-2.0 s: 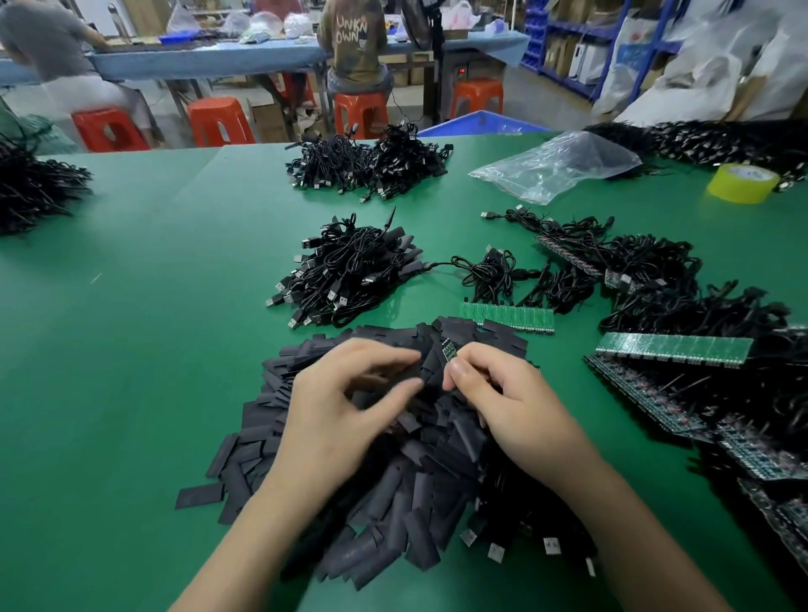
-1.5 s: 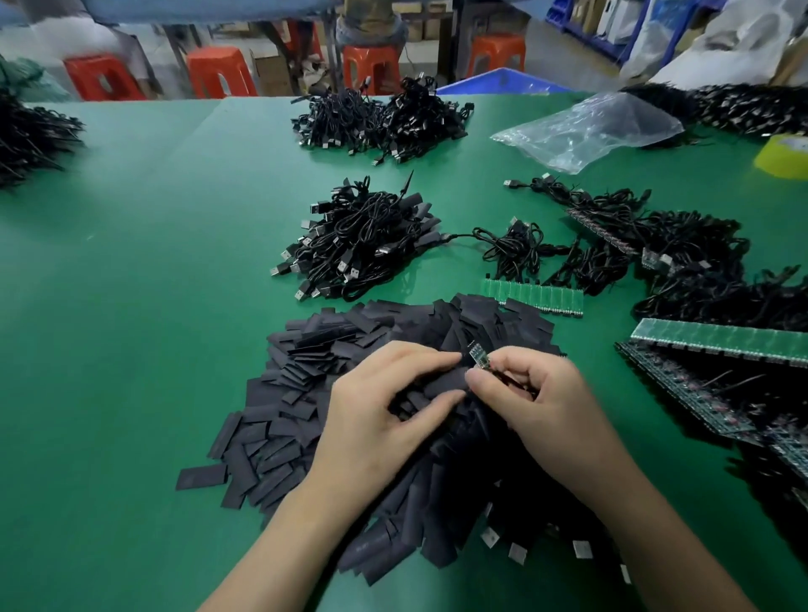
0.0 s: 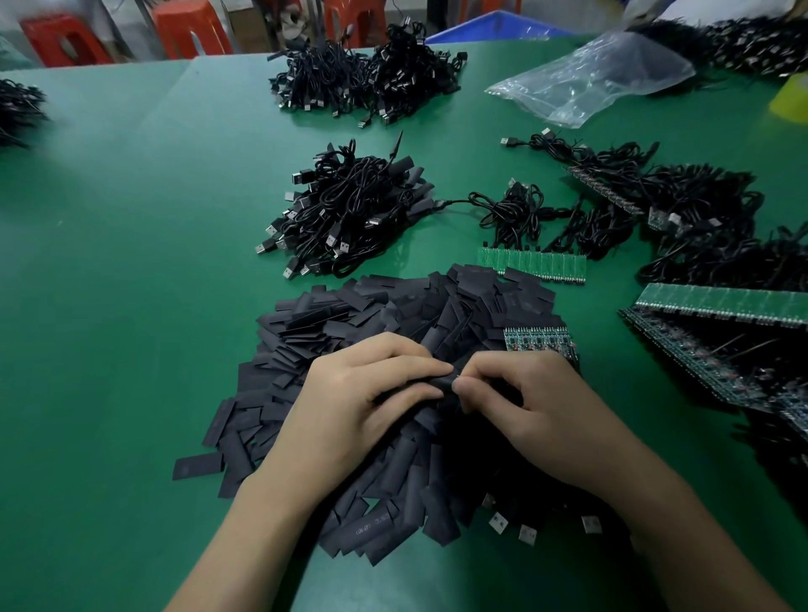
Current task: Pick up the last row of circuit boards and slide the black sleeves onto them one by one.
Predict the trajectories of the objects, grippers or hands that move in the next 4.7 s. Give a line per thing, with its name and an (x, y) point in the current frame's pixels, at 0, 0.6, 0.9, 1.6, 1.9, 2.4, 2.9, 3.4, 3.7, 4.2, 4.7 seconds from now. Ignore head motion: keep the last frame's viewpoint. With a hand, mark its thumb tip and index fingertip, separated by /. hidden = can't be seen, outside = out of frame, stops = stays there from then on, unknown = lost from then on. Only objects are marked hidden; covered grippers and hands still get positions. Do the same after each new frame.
black USB cable with small circuit board: hidden (457, 363) (456, 366) (451, 355) (454, 351) (461, 355) (462, 350) (473, 339) (511, 365) (418, 197) (431, 217)
black sleeve: (442, 381) (427, 364) (432, 371) (427, 360) (421, 349) (433, 345) (435, 338) (445, 331) (442, 245) (437, 135) (441, 149)
row of circuit boards with cables: (539, 341) (539, 341) (539, 341) (539, 341) (539, 341) (539, 341) (539, 341) (539, 341) (539, 341) (539, 341) (569, 338)
left hand: (434, 384)/(443, 361) (426, 371)/(427, 344) (432, 378)/(436, 352) (427, 367)/(431, 341) (417, 358)/(400, 320) (413, 353)/(402, 330) (413, 349)/(406, 316) (421, 347)/(413, 294) (543, 416)/(510, 376) (420, 210)/(408, 186) (531, 348)/(513, 333)
right hand: (454, 381)/(467, 410) (464, 365)/(469, 363) (457, 368)/(460, 369) (458, 363)/(459, 349) (459, 359)/(459, 363) (455, 360)/(460, 362) (455, 355)/(461, 348) (465, 346)/(475, 337) (526, 315)/(523, 311) (555, 309)/(552, 310) (527, 332)/(546, 326)

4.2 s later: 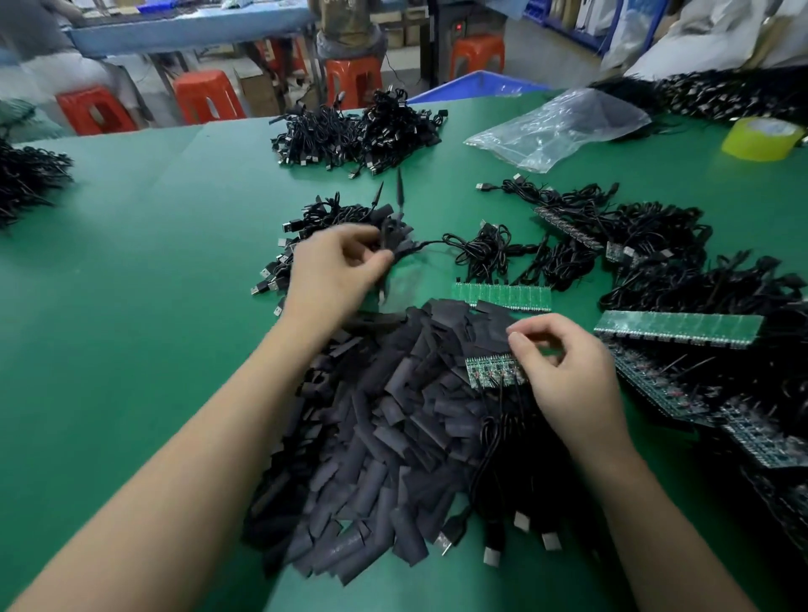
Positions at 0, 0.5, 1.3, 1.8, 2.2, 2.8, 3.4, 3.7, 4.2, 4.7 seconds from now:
black USB cable with small circuit board: (394, 240) (407, 256) stops
black sleeve: (400, 189) (405, 200) (411, 217) stops
row of circuit boards with cables: (495, 371) (513, 361) (501, 369) (511, 364) (501, 372) (503, 375) hidden hidden hidden hidden
black USB cable with small circuit board: hidden hidden hidden (475, 380) (454, 345) (513, 307) (438, 361) (444, 353) (454, 345) (442, 358)
black sleeve: hidden hidden hidden hidden hidden (441, 437) (432, 384) (429, 374) (406, 347) (413, 348)
left hand: (390, 252)/(380, 231) (490, 372)/(477, 359) (485, 382)/(485, 386) (489, 386)/(489, 388) (463, 354)/(459, 350) (460, 459)/(462, 421) (424, 385)/(431, 390) (449, 393)/(438, 376) (411, 356)/(414, 333) (417, 359)/(420, 335)
right hand: (513, 336)/(509, 337) (488, 358)/(505, 352) (484, 386)/(492, 374) (494, 381)/(492, 369) (493, 345)/(485, 349) (525, 321)/(525, 357) (443, 379)/(445, 390) (449, 372)/(448, 387) (466, 348)/(481, 383) (453, 361)/(469, 395)

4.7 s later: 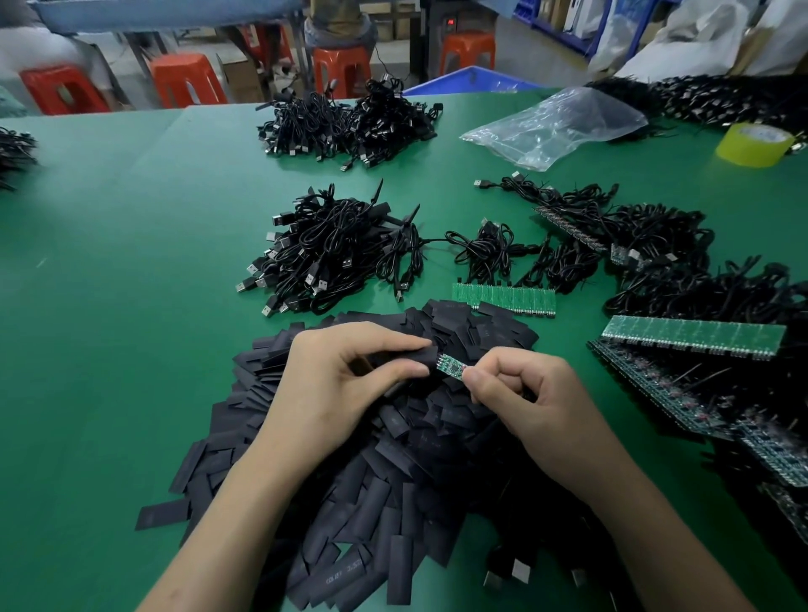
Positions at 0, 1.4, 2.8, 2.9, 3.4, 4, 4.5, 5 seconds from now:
black USB cable with small circuit board: (452, 367) (450, 389) (456, 388) (459, 382) (459, 375) (458, 362) (465, 360) (499, 348)
black sleeve: (420, 356) (427, 384) (431, 385) (432, 382) (435, 378) (431, 362) (442, 338) (484, 306)
left hand: (426, 368)/(428, 342) (430, 390)/(434, 367) (440, 387)/(442, 366) (441, 387)/(445, 363) (447, 384)/(450, 363) (436, 371)/(434, 344) (429, 351)/(419, 316) (472, 370)/(459, 297)
right hand: (465, 371)/(481, 407) (450, 391)/(467, 422) (466, 380)/(461, 398) (466, 380)/(461, 393) (459, 381)/(457, 389) (459, 373)/(456, 373) (463, 363)/(462, 370) (489, 344)/(490, 355)

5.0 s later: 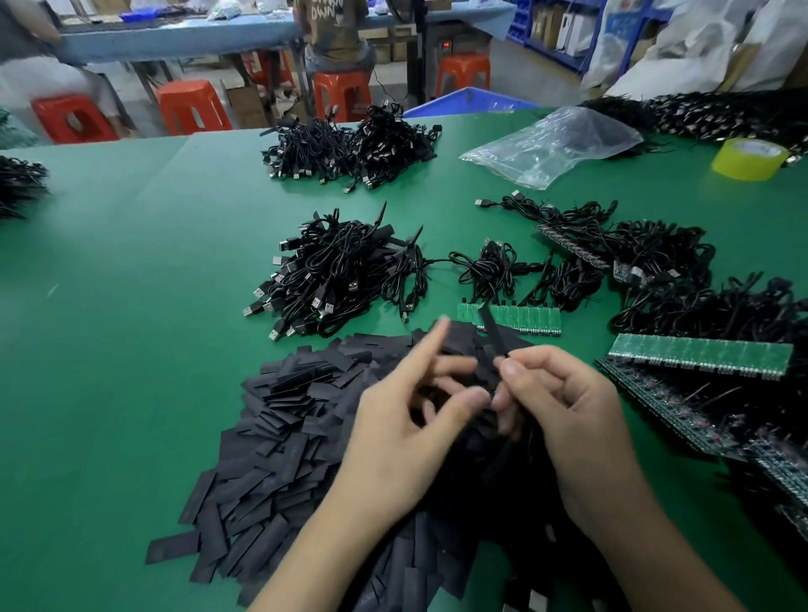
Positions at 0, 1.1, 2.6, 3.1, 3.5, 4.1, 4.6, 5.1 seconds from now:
row of circuit boards with cables: hidden (539, 404) (511, 420) (499, 438) (486, 455) stops
black USB cable with small circuit board: hidden hidden (486, 405) (474, 352) (553, 312) (455, 413) (460, 408) (454, 415)
black sleeve: hidden hidden hidden hidden hidden (414, 433) (424, 404) (424, 404)
left hand: (482, 395)/(466, 322) (438, 310)/(428, 290) (500, 427)/(499, 404) (488, 372)/(478, 353) (430, 413)/(446, 396) (420, 447)/(418, 422) (424, 416)/(430, 387) (425, 413)/(435, 388)
right hand: (497, 368)/(499, 379) (523, 392)/(541, 395) (503, 396)/(504, 389) (500, 414)/(476, 428) (573, 347)/(544, 372) (470, 421)/(466, 446) (477, 409)/(489, 438) (464, 418)/(483, 448)

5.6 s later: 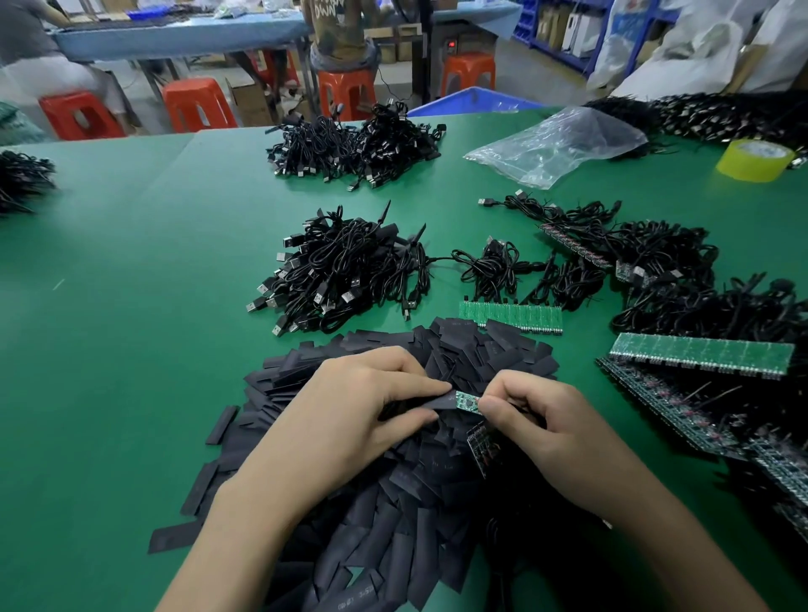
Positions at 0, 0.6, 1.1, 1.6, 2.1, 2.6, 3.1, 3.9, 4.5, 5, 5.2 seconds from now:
black USB cable with small circuit board: (467, 403) (467, 415) (470, 390) (469, 389) (468, 386) (473, 374) (480, 376) (489, 374) (557, 380) (402, 257) (391, 244)
black sleeve: (438, 401) (446, 413) (444, 389) (441, 388) (438, 383) (443, 377) (456, 380) (467, 352) (581, 288) (404, 209) (396, 208)
left hand: (437, 415)/(454, 386) (451, 418)/(462, 396) (453, 395)/(456, 375) (451, 398)/(457, 376) (452, 393)/(457, 370) (456, 387)/(459, 361) (464, 388)/(464, 358) (453, 367)/(446, 327) (561, 445)/(535, 425) (413, 272)/(403, 290) (402, 281)/(382, 267)
right hand: (476, 402)/(492, 428) (466, 414)/(489, 440) (477, 394)/(482, 399) (483, 386)/(482, 385) (490, 381)/(480, 382) (485, 385)/(484, 374) (481, 383)/(476, 378) (485, 378)/(489, 385) (563, 343)/(554, 317) (546, 344)/(538, 338) (552, 345)/(537, 341)

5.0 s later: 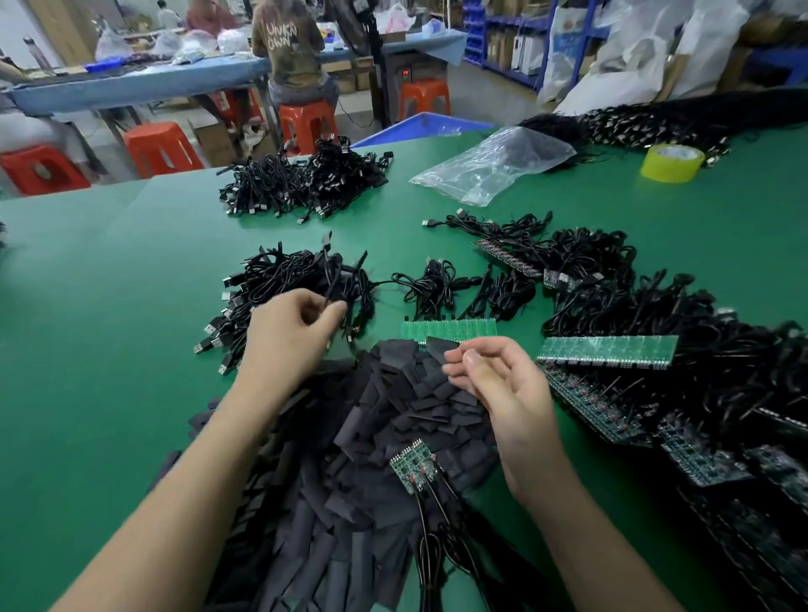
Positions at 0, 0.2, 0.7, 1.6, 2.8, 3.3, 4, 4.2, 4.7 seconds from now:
row of circuit boards with cables: (414, 466) (414, 466) (417, 465) (398, 437) (420, 453) hidden hidden hidden hidden
black USB cable with small circuit board: hidden hidden hidden hidden (416, 375) (381, 409) (379, 422) (376, 425) (371, 448)
left hand: (343, 301)/(337, 319) (338, 309)/(320, 297) (425, 460)/(383, 452) (395, 455)/(391, 445) (358, 430)/(343, 409) (355, 435)/(353, 435) (346, 446)/(344, 424) stops
right hand: (466, 357)/(459, 353) (469, 358)/(459, 355) (419, 399)/(421, 407) (393, 442)/(397, 454) (421, 390)/(418, 419) (387, 408)/(389, 452) (386, 417)/(410, 458) (382, 423)/(415, 458) (374, 444)/(417, 469)

